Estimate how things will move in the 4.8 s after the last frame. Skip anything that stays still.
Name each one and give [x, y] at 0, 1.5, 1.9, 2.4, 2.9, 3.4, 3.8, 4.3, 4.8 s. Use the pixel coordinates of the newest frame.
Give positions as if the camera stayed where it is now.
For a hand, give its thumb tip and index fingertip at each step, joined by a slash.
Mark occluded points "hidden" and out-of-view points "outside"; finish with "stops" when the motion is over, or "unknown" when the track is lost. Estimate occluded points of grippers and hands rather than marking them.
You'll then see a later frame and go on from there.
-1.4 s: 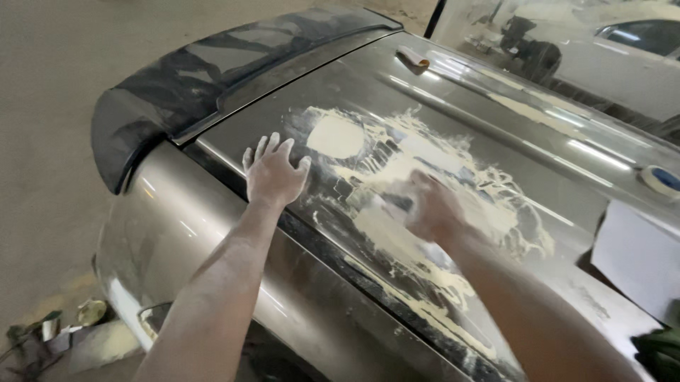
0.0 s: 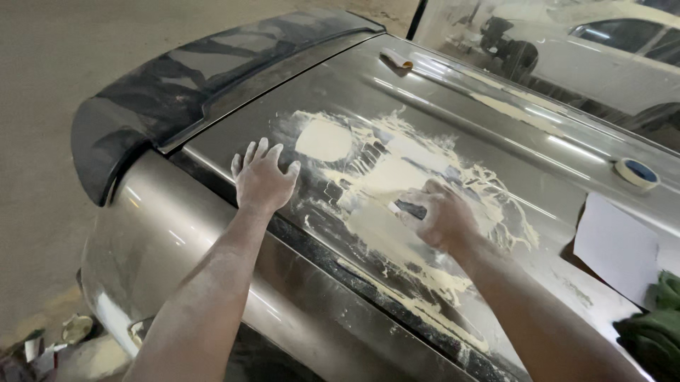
sanding block wrapped in white sandpaper: [421, 204] [516, 277] [517, 273] [504, 257] [500, 251] [502, 266] [509, 266] [544, 259] [573, 261]
left hand: [299, 161]/[279, 140] [448, 294]/[424, 237] [455, 316]/[433, 251] [417, 279]/[371, 230] [451, 309]/[409, 257] [438, 293]/[409, 256] [437, 294]/[416, 257] [448, 261]/[419, 208] [517, 249]/[487, 192]
right hand: [401, 221]/[402, 203] [541, 254]/[511, 246] [549, 248]/[521, 238] [534, 239]/[509, 231] [531, 235]/[515, 222] [535, 237]/[506, 220] [540, 241]/[521, 227] [584, 241]/[558, 231] [571, 248]/[591, 232]

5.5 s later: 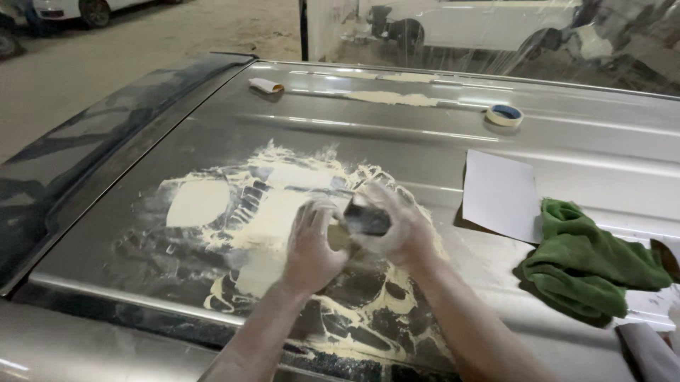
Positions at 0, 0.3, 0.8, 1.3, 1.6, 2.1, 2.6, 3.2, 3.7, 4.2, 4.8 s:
sanding block wrapped in white sandpaper: [368, 213] [360, 227] [363, 228] [366, 230] [361, 198] [361, 203] [363, 209] [365, 209] [365, 240] stops
left hand: [358, 241]/[345, 218] [346, 246]/[352, 199] [354, 252]/[350, 206] [338, 245]/[356, 216] [337, 205]/[354, 180] [337, 216]/[354, 190] [342, 220]/[353, 198] [341, 224]/[352, 196] [338, 253]/[357, 216] [336, 250]/[355, 221] [338, 238]/[357, 226]
right hand: [354, 237]/[374, 186] [354, 245]/[369, 188] [372, 248]/[364, 214] [385, 255]/[366, 229] [367, 220]/[356, 190] [368, 227]/[361, 197] [377, 232]/[366, 207] [375, 235]/[362, 202] [374, 257]/[364, 232] [383, 256]/[364, 239] [388, 258]/[366, 238]

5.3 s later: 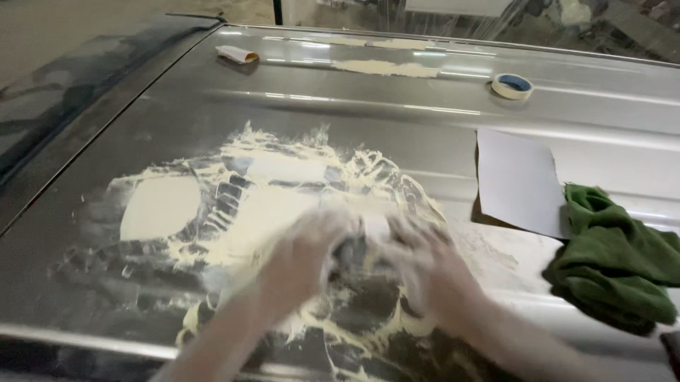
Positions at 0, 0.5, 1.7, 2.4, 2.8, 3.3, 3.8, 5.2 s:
sanding block wrapped in white sandpaper: [361, 242] [358, 222] [364, 237] [359, 184] [363, 226] [364, 242] [369, 251] [359, 199]
left hand: [331, 245]/[348, 227] [327, 238]/[347, 219] [340, 244]/[357, 216] [339, 199]/[353, 162] [341, 238]/[355, 201] [339, 251]/[351, 241] [352, 261]/[362, 232] [342, 205]/[362, 183]
right hand: [396, 254]/[372, 236] [389, 242]/[368, 225] [390, 261]/[369, 238] [384, 213]/[364, 183] [390, 246]/[366, 224] [389, 260]/[366, 234] [387, 270]/[370, 245] [382, 220]/[366, 196]

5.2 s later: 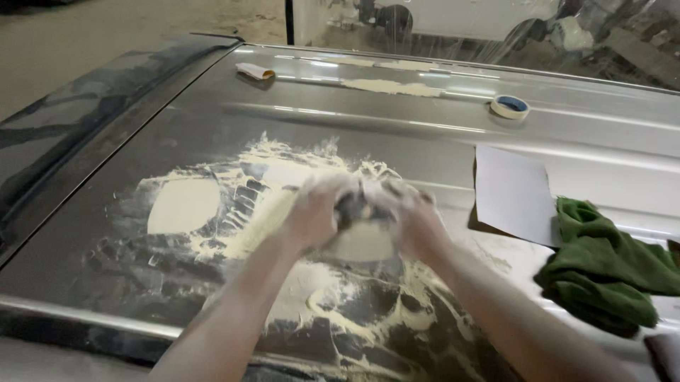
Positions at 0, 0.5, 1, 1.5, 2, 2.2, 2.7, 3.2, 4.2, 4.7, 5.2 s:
sanding block wrapped in white sandpaper: [362, 203] [362, 195] [361, 197] [361, 193] [363, 202] [370, 254] [373, 249] [370, 247] [366, 229] [367, 219] [367, 213]
left hand: [345, 208]/[365, 187] [339, 207]/[354, 190] [341, 214]/[354, 185] [335, 207]/[354, 179] [348, 211]/[356, 183] [330, 254]/[365, 227] [346, 258]/[365, 227] [340, 243]/[368, 217] [346, 245]/[351, 234] [338, 226]/[355, 214] [333, 234]/[344, 222]
right hand: [384, 224]/[368, 202] [380, 218]/[366, 195] [378, 221]/[366, 191] [380, 214]/[368, 191] [386, 226]/[370, 197] [392, 269]/[378, 255] [401, 261]/[375, 243] [403, 257]/[366, 256] [389, 249]/[377, 230] [385, 235]/[374, 219] [385, 230]/[372, 212]

